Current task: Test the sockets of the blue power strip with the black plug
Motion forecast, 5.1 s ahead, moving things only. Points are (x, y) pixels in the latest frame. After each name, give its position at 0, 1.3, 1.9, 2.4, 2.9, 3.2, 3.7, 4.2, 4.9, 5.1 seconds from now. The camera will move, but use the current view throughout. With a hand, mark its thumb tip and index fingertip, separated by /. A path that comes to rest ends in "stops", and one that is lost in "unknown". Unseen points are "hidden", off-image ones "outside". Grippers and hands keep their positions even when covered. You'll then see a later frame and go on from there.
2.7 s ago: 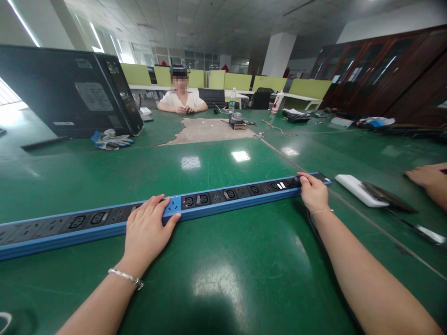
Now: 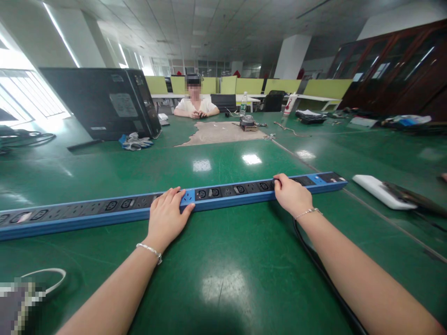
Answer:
black plug with cable: (278, 182) (279, 182) (247, 178) (232, 186) (229, 189) (230, 188) (204, 184) (188, 191) (184, 195) (188, 195)
left hand: (191, 203)/(184, 191) (192, 202)/(180, 187) (191, 203)/(180, 188) (192, 204)/(181, 189) (192, 203)/(180, 188) (183, 204)/(173, 188) (182, 205)/(171, 189) (180, 206)/(172, 193) (179, 204)/(178, 196) (185, 200)/(180, 188)
right hand: (276, 182)/(275, 180) (277, 181)/(277, 179) (250, 173)/(247, 173) (230, 184)/(231, 184) (227, 186)/(230, 187) (227, 187)/(230, 187) (206, 178)/(205, 179) (187, 187)/(190, 189) (183, 190)/(188, 193) (192, 188)/(192, 191)

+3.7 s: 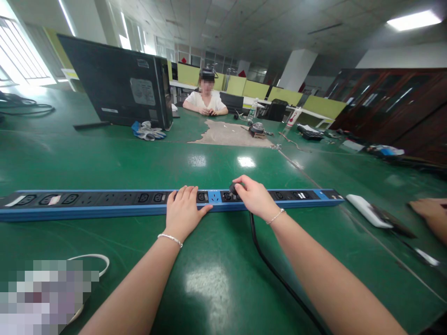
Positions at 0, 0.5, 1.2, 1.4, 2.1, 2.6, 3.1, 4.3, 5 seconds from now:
black plug with cable: (235, 188) (216, 192) (211, 195) (217, 195) (216, 194) (179, 179) (170, 192) (166, 194) (171, 185)
left hand: (210, 204)/(199, 188) (207, 205)/(201, 192) (210, 203)/(207, 195) (216, 201)/(210, 188) (220, 193)/(217, 194) (182, 177)/(177, 174) (175, 192)/(170, 190) (177, 195)/(172, 191) (180, 182)/(174, 180)
right hand: (238, 183)/(234, 183) (217, 189)/(216, 190) (213, 191)/(214, 193) (222, 190)/(217, 192) (231, 199)/(228, 190) (231, 199)/(227, 190) (231, 199)/(228, 191) (230, 204)/(227, 192) (229, 204)/(225, 192)

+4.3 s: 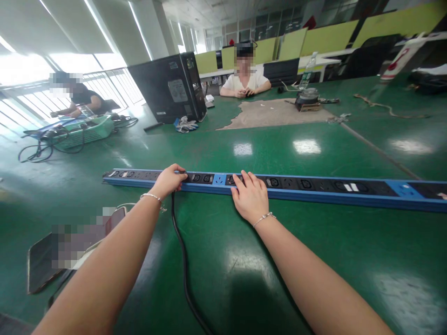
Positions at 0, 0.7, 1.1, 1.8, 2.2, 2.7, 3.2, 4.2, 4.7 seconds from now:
black plug with cable: (179, 175) (179, 167) (218, 176) (219, 176) (219, 175) (247, 168) (261, 177) (264, 180) (267, 182)
left hand: (187, 177)/(185, 173) (184, 165)/(183, 163) (220, 174)/(219, 174) (222, 176)/(220, 176) (222, 176)/(220, 176) (247, 165)/(247, 164) (261, 175)/(260, 173) (269, 174)/(261, 172) (265, 176)/(260, 176)
right hand: (233, 188)/(234, 176) (233, 188)/(233, 177) (233, 188)/(232, 177) (241, 191)/(243, 174) (264, 196)/(265, 177) (264, 196)/(267, 175) (264, 196)/(268, 175) (265, 196)/(268, 175) (267, 193)/(269, 175)

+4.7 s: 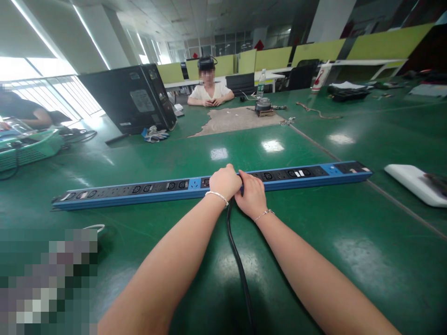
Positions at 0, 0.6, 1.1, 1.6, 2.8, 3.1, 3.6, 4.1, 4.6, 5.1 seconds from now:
black plug with cable: (237, 180) (231, 177) (230, 163) (284, 169) (283, 171) (321, 155) (323, 166) (322, 169) (342, 153) (336, 163)
left hand: (235, 174)/(231, 175) (221, 189)/(215, 175) (223, 191)/(214, 176) (222, 187)/(214, 176) stops
right hand: (239, 189)/(238, 172) (229, 177)/(230, 176) (229, 163)/(232, 160) (283, 166)/(283, 166) (283, 168)/(284, 166) (319, 154)/(319, 152) (324, 165)/(323, 163) (320, 167)/(320, 166) (341, 154)/(340, 152) (335, 163)/(333, 161)

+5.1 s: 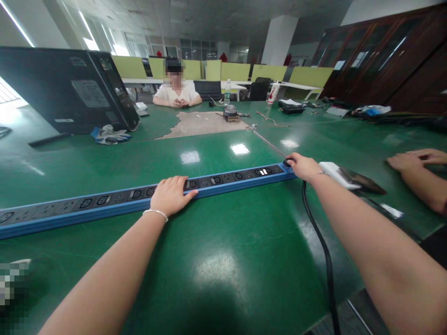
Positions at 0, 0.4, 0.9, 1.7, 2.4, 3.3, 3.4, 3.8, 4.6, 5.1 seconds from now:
black plug with cable: (288, 162) (288, 165) (287, 164) (281, 165) (279, 167) (253, 169) (253, 169) (250, 170) (254, 160) (208, 176)
right hand: (288, 162)/(286, 161) (287, 165)/(286, 163) (287, 164)/(285, 163) (280, 163)/(278, 163) (278, 166)/(277, 165) (251, 167)/(250, 168) (251, 168)/(251, 168) (249, 170)/(248, 170) (251, 160)/(249, 159) (206, 175)/(205, 175)

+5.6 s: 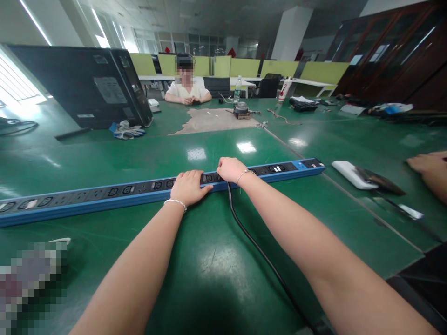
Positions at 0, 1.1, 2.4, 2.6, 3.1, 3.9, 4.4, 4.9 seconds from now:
black plug with cable: (222, 172) (219, 173) (184, 176) (183, 177) (182, 178) (184, 177) (183, 177) (166, 148)
left hand: (212, 186)/(203, 173) (193, 191)/(185, 173) (181, 191)/(172, 176) (180, 191)/(172, 176) (181, 193)/(173, 176) (188, 180)/(182, 178) (187, 177)/(182, 176) (167, 149)/(160, 148)
right hand: (220, 169)/(219, 170) (219, 172)/(217, 172) (182, 173)/(182, 176) (181, 174)/(182, 176) (181, 176)/(181, 177) (206, 176)/(200, 171) (214, 186)/(210, 176) (214, 187)/(210, 176)

